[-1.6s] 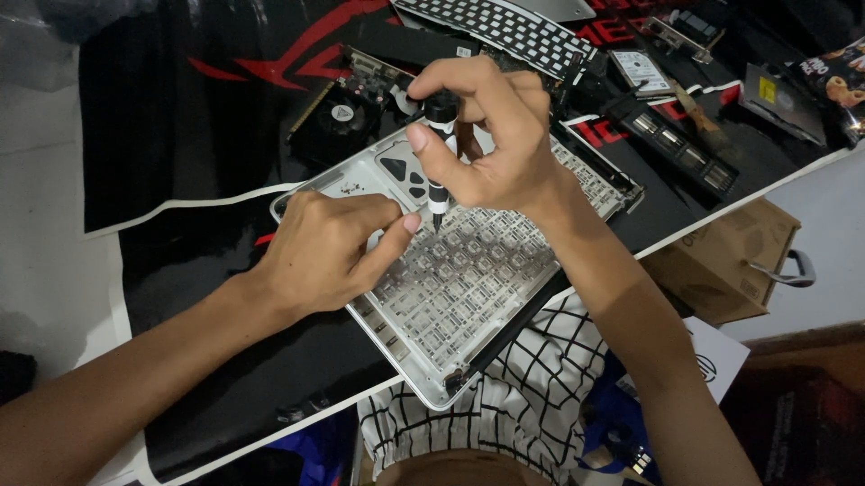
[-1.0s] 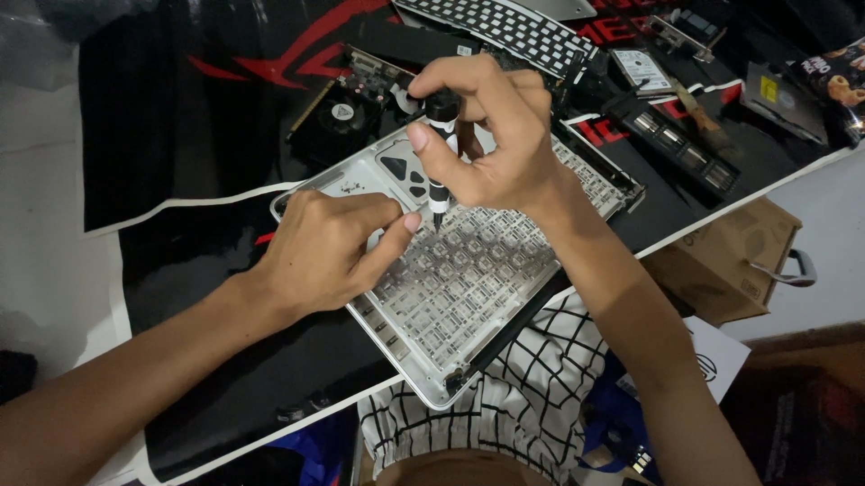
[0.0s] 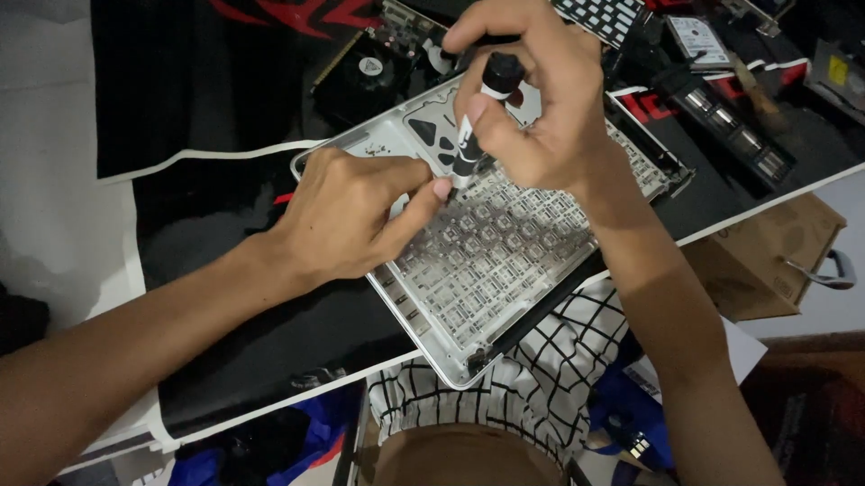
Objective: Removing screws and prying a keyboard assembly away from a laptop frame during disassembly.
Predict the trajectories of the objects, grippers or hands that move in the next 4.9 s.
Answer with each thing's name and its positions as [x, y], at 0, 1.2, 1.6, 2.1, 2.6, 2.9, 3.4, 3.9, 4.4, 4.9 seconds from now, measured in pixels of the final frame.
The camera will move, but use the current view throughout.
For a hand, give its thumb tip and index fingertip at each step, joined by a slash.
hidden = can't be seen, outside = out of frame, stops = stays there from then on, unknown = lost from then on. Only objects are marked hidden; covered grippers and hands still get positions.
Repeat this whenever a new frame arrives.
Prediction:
black and white screwdriver: [478, 126] [536, 158] [551, 164] [551, 168] [549, 172] [544, 175] [549, 173] [526, 174] [535, 174] [533, 191]
left hand: [439, 183]/[407, 208] [443, 183]/[410, 213] [443, 182]/[410, 214] [443, 182]/[408, 211] [443, 182]/[405, 214] [446, 183]/[419, 207] [509, 235]/[501, 208] [514, 240]/[498, 238] [508, 237]/[512, 226] [513, 249]/[481, 241]
right hand: [464, 93]/[452, 45] [553, 163]/[572, 69] [584, 158]/[609, 97] [578, 161]/[604, 106] [573, 171]/[603, 115] [514, 191]/[599, 121] [502, 208]/[577, 124] [483, 210]/[542, 130] [514, 204]/[579, 118] [524, 221]/[562, 117]

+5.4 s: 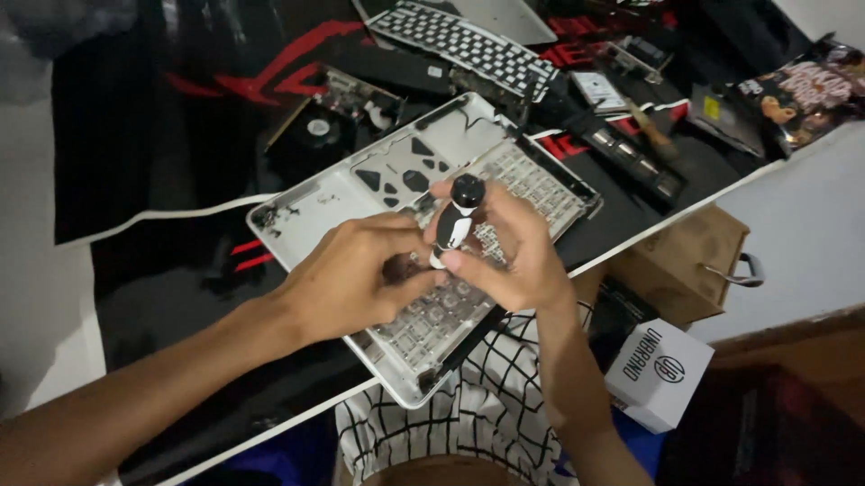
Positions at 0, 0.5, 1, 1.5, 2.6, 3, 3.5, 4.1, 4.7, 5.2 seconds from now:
left hand: [436, 279]/[441, 270] [435, 280]/[417, 283] [436, 283]/[425, 281] [434, 283]/[421, 279] [437, 283]/[425, 283] [434, 277]/[424, 275] [423, 278]/[425, 276] [418, 273]/[424, 278] [415, 275]/[421, 278] [422, 280]/[422, 279]
right hand: [441, 253]/[438, 190] [420, 273]/[424, 185] [423, 277]/[412, 203] [424, 279]/[418, 212] [427, 266]/[419, 205] [427, 265]/[426, 190] [438, 264]/[421, 203] [444, 258]/[430, 194] [441, 256]/[431, 194] [437, 252]/[434, 205]

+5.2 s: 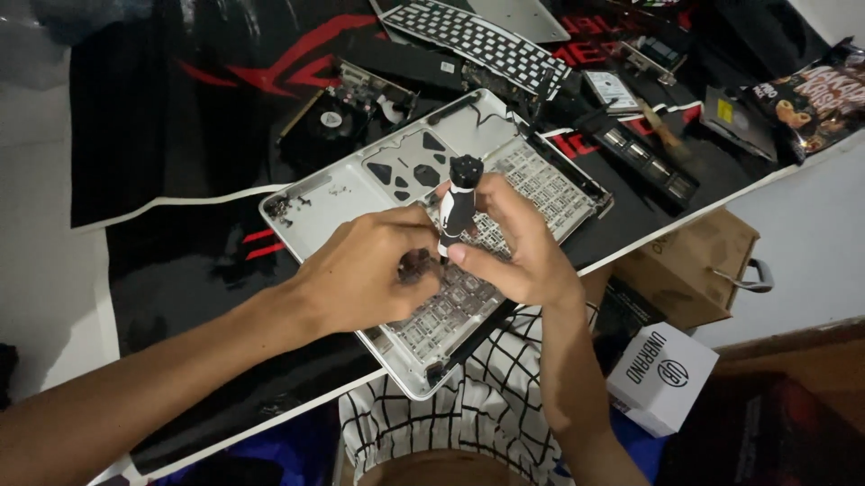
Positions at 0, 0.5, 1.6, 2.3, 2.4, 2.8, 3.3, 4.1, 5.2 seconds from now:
black and white screwdriver: [456, 213] [485, 194] [478, 205] [489, 189] [491, 189] [493, 188] [503, 186] [526, 202] [514, 205]
left hand: [432, 272]/[432, 271] [435, 283]/[436, 277] [432, 252]/[435, 257] [436, 263]/[439, 260] [434, 263]/[437, 263] [432, 261]/[430, 263] [433, 257]/[432, 258] [391, 163]/[384, 169] [357, 167]/[348, 174]
right hand: [448, 245]/[447, 197] [465, 229]/[471, 172] [459, 241]/[468, 180] [466, 226]/[481, 165] [466, 225]/[482, 163] [469, 223]/[485, 166] [472, 214]/[494, 156] [487, 206]/[518, 165] [478, 212]/[508, 164]

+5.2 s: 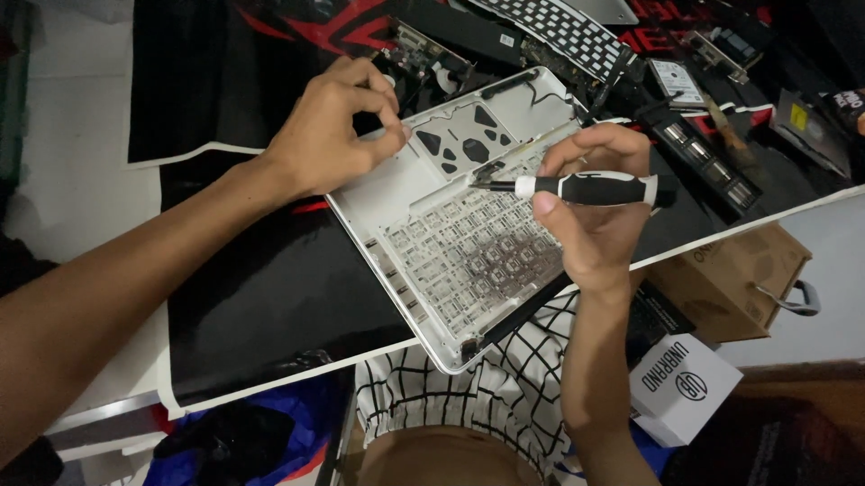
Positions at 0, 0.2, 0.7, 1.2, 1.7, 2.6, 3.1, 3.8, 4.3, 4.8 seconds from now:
left hand: [409, 135]/[399, 141] [409, 135]/[399, 140] [409, 135]/[399, 140] [410, 133]/[400, 138] [413, 131]/[403, 138] [393, 167]/[416, 146] [410, 162]/[422, 139] [398, 156]/[424, 138] [395, 156]/[423, 138] [392, 161]/[422, 142]

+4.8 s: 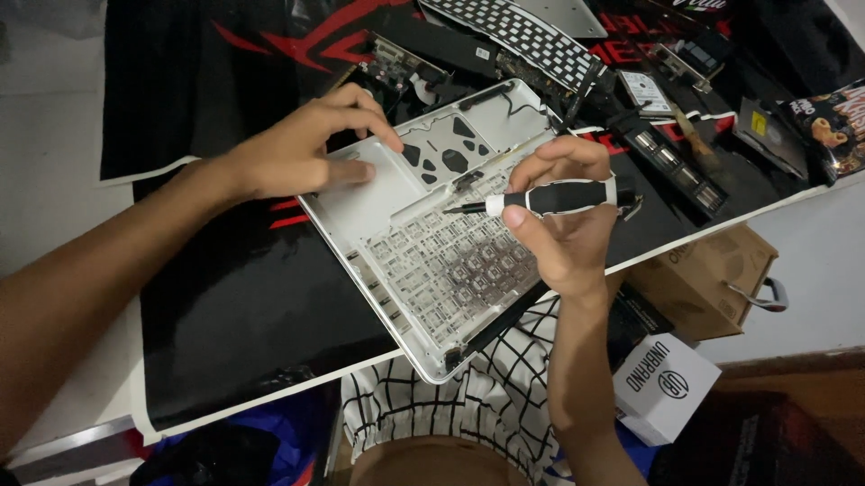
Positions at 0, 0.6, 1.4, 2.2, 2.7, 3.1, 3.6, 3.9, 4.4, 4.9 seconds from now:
black and white screwdriver: [543, 198] [542, 199] [540, 200] [533, 202] [530, 202] [517, 203] stops
left hand: [373, 173]/[402, 153] [373, 169]/[401, 152] [379, 169]/[403, 151] [382, 173]/[402, 154] [388, 173]/[401, 158] [391, 173]/[399, 160] [392, 170]/[400, 159] [399, 199]/[415, 141] [383, 284]/[426, 185] [391, 285]/[412, 189]
right hand: [508, 207]/[542, 158] [509, 208]/[541, 159] [505, 208]/[541, 160] [501, 210]/[532, 160] [498, 210]/[530, 164] [488, 215]/[506, 196] [492, 214]/[497, 211] [491, 215]/[512, 167] stops

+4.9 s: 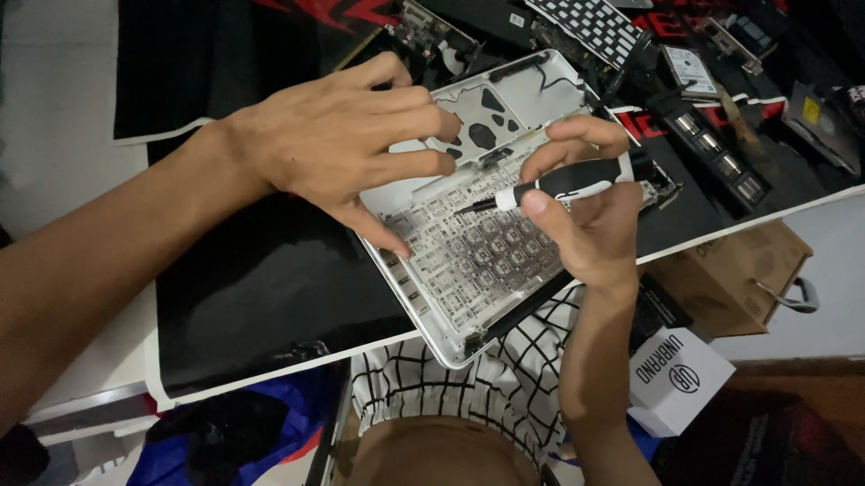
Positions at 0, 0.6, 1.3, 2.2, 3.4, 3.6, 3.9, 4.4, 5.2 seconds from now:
black and white screwdriver: [553, 185] [553, 185] [552, 186] [551, 188] [550, 187] [541, 183] [535, 176] [550, 169] [574, 160]
left hand: [412, 264]/[441, 163] [410, 264]/[436, 164] [411, 263]/[433, 164] [410, 262]/[431, 165] [418, 231]/[431, 165] stops
right hand: [525, 195]/[552, 142] [526, 194]/[551, 140] [526, 197]/[549, 143] [525, 197]/[552, 145] [534, 187]/[543, 158] [528, 189]/[538, 158] [526, 182]/[535, 156] [541, 172]/[546, 155] [561, 160]/[635, 73]

